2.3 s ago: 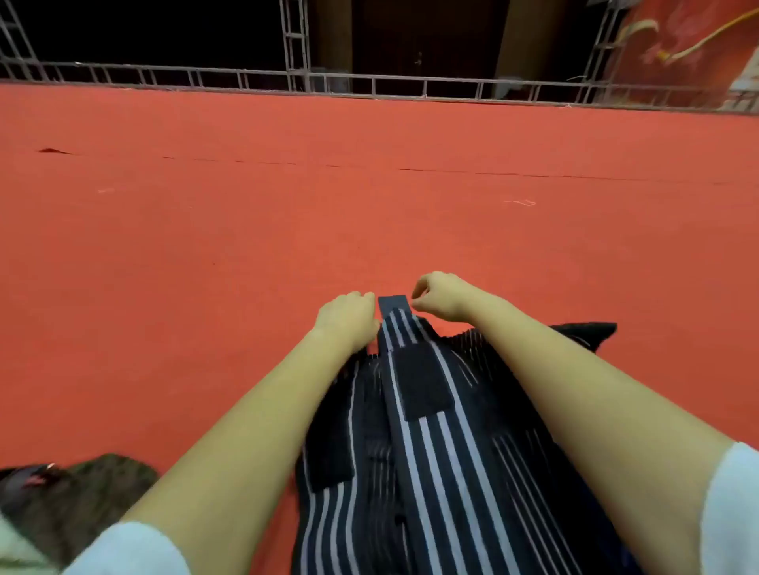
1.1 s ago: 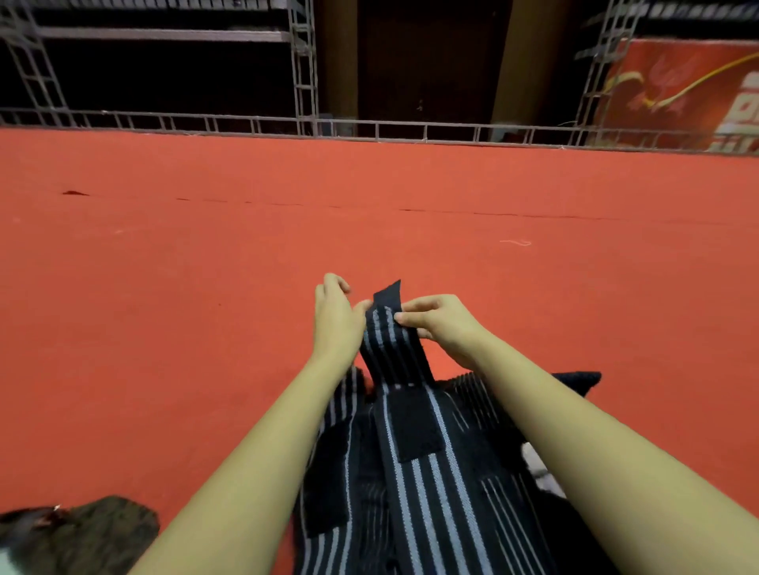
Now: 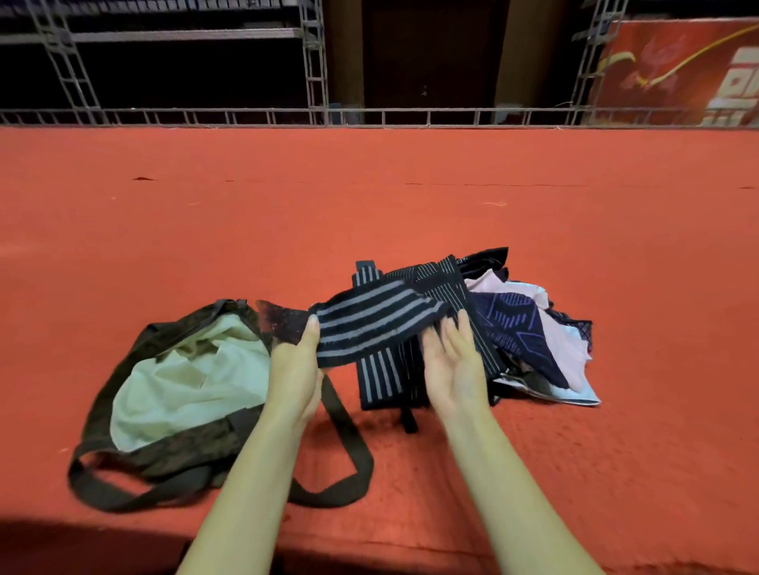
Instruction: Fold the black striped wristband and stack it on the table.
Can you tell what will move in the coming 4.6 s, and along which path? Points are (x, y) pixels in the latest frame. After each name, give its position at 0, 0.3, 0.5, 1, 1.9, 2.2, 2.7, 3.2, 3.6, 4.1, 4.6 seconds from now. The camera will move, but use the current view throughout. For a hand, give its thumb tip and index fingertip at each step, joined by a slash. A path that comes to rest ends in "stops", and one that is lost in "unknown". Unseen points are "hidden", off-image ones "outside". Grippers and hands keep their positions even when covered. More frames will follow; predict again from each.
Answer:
black wristband with wide grey stripes: (382, 315) (380, 318) (393, 310) (428, 424) (456, 448) (465, 437) (391, 436) (461, 432) (454, 437) (438, 433) (434, 434)
left hand: (318, 313)/(332, 327) (313, 324)/(326, 343) (311, 332)/(314, 339) (307, 385)/(308, 383) (375, 420)/(372, 405) (416, 409)/(415, 432) (318, 420)/(321, 434) (389, 416)/(387, 434) (381, 421)/(382, 431) (356, 414)/(357, 427) (352, 417)/(341, 415)
right hand: (441, 322)/(453, 306) (430, 313)/(457, 307) (452, 297)/(496, 257) (562, 392)/(594, 356) (557, 433)/(607, 383) (410, 463)/(424, 392) (450, 419)/(460, 396) (505, 427)/(526, 388) (519, 437)/(527, 400) (499, 433)/(518, 400) (504, 431)/(518, 391)

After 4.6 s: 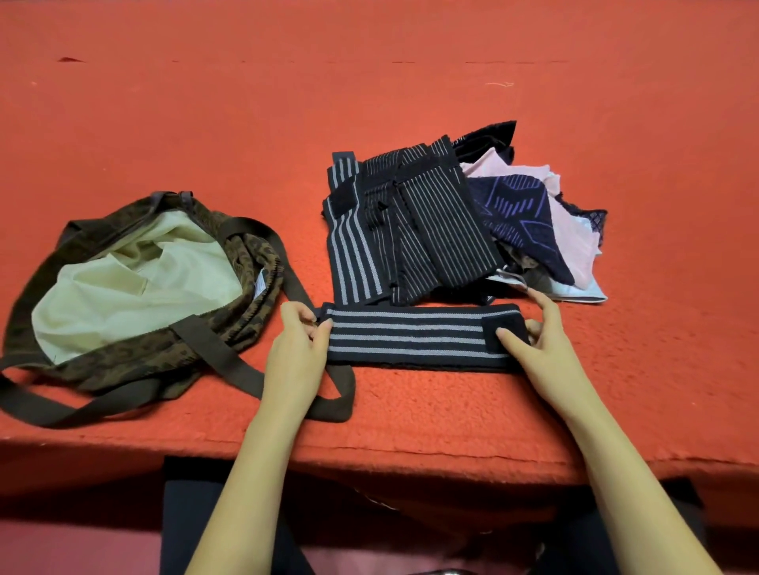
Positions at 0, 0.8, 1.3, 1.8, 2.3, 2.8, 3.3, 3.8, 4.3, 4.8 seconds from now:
black wristband with wide grey stripes: (421, 337) (443, 340) (412, 338) (398, 334) (390, 335) (424, 326) (425, 325) (422, 326) (415, 325) (386, 339)
left hand: (328, 320)/(314, 319) (363, 340)/(362, 327) (513, 296)/(506, 329) (372, 318)/(352, 341) (363, 327)/(348, 331) (348, 342)/(333, 315) (319, 315)/(305, 307) (339, 266)/(325, 273) (397, 318)/(352, 301) (352, 325)/(331, 293)
right hand: (499, 331)/(518, 287) (522, 336)/(515, 312) (539, 321)/(504, 317) (425, 333)/(439, 295) (421, 330)/(432, 288) (451, 326)/(446, 290) (447, 328)/(442, 292) (446, 326)/(443, 289) (440, 326)/(437, 290) (406, 346)/(406, 319)

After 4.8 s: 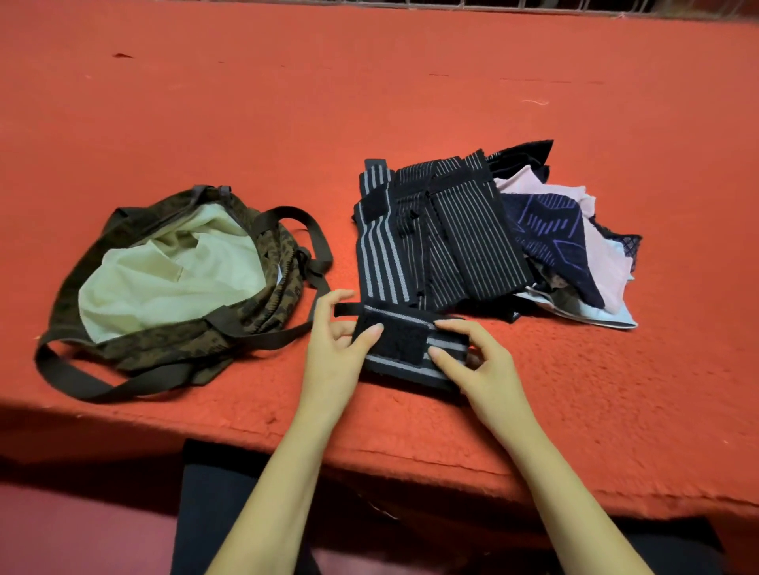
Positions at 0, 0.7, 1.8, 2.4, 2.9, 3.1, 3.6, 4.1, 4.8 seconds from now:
black wristband with wide grey stripes: (409, 346) (308, 374) hidden hidden hidden hidden (290, 368) stops
black wristband with wide grey stripes: (378, 235) (378, 235) (378, 235) (382, 240) (374, 209) (373, 188) (355, 168) (388, 157) (603, 189)
left hand: (378, 329)/(361, 296) (279, 359)/(265, 343) (357, 162)/(345, 162) (369, 158)/(361, 162) (355, 116)/(354, 115) (357, 101)/(353, 96) (348, 146)/(347, 161) (333, 151)/(345, 197) (472, 152)/(459, 216)
right hand: (430, 355)/(432, 328) (339, 380)/(332, 346) (397, 155)/(402, 162) (378, 171)/(389, 169) (374, 134)/(375, 136) (371, 118)/(370, 118) (385, 163)/(369, 151) (399, 187)/(448, 152) (645, 203)/(718, 175)

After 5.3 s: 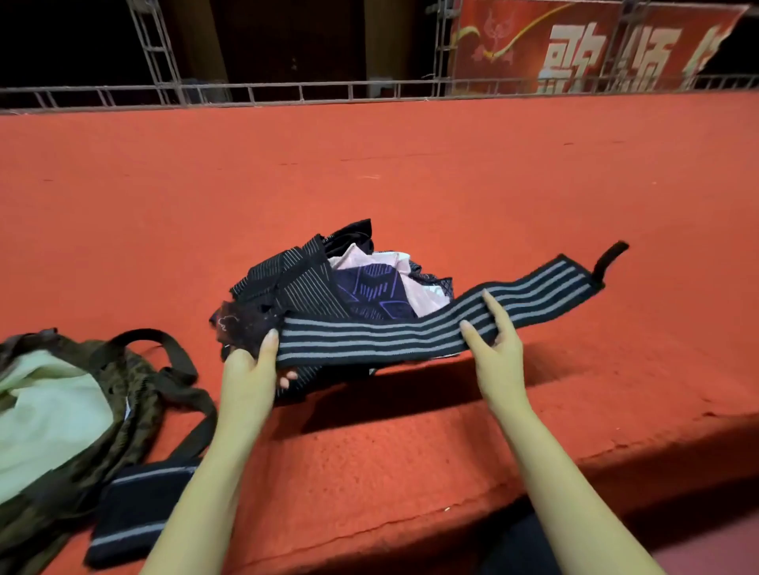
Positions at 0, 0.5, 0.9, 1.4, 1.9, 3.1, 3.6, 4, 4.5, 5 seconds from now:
black wristband with wide grey stripes: (415, 338) (411, 375) (405, 396) (373, 401) (342, 407) (348, 405) (327, 409) (343, 407) (349, 406) (357, 402)
left hand: (269, 327)/(285, 368) (288, 380)/(286, 387) (287, 386)/(289, 387) (254, 409)/(275, 401) (240, 397)/(271, 395) (325, 400)/(323, 378) (397, 380)/(391, 381) (404, 371)/(405, 384) (318, 391)/(303, 394) (328, 394)/(316, 397)
right hand: (462, 322)/(478, 291) (512, 356)/(523, 331) (500, 358)/(497, 320) (322, 424)/(307, 373) (267, 428)/(257, 406) (390, 393)/(387, 374) (431, 379)/(420, 360) (427, 374)/(417, 363) (365, 396)/(374, 375) (379, 392)/(395, 349)

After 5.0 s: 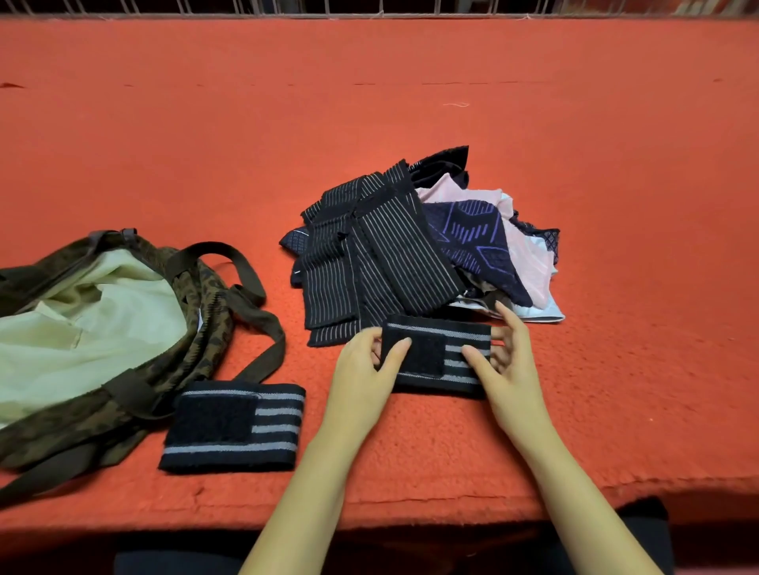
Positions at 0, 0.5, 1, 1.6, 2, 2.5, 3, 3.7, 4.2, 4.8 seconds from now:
black wristband with wide grey stripes: (435, 356) (433, 356) (281, 373) (211, 432) (215, 431) (234, 419) stops
black band with thin white pinstripes: (327, 263) (327, 263) (327, 263) (327, 263) (327, 263) (327, 263) (327, 263) (339, 259) (337, 249) (334, 240)
left hand: (406, 341)/(393, 342) (394, 334)/(388, 341) (252, 341)/(231, 380) (185, 396)/(165, 420) (188, 402)/(176, 425) (251, 288)/(244, 284) (314, 161)/(308, 164) (352, 183)/(352, 185) (350, 176)/(345, 176) (323, 164)/(323, 169)
right hand: (464, 349)/(490, 303) (458, 353)/(473, 323) (334, 351)/(331, 343) (271, 408)/(267, 404) (271, 422)/(266, 414) (324, 276)/(321, 280) (365, 142)/(357, 146) (355, 174)/(368, 190) (354, 153)/(361, 176) (347, 163)/(347, 166)

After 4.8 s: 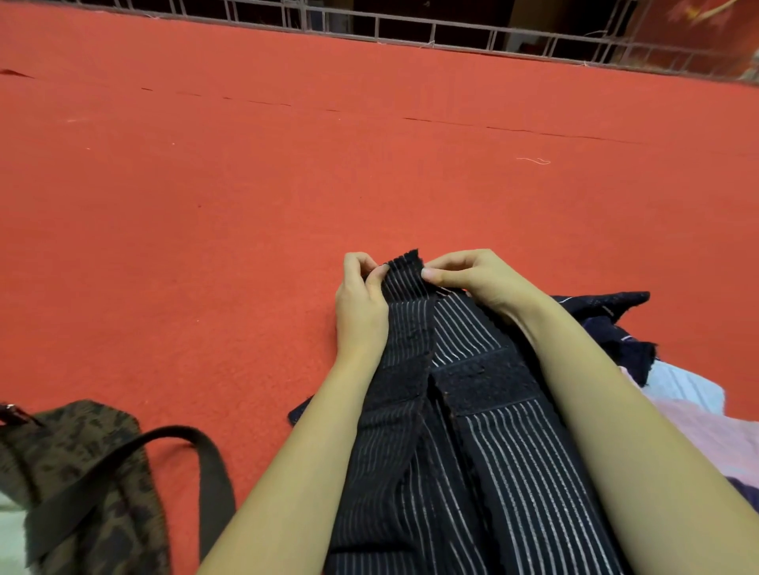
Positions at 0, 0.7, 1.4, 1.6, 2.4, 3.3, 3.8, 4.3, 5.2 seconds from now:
black band with thin white pinstripes: (385, 421) (390, 411) hidden hidden outside outside outside outside outside
left hand: (379, 265)/(377, 273) (387, 197)/(369, 230) (465, 524)/(428, 432) unknown
right hand: (420, 274)/(417, 275) (424, 222)/(425, 218) (617, 574)/(620, 393) unknown

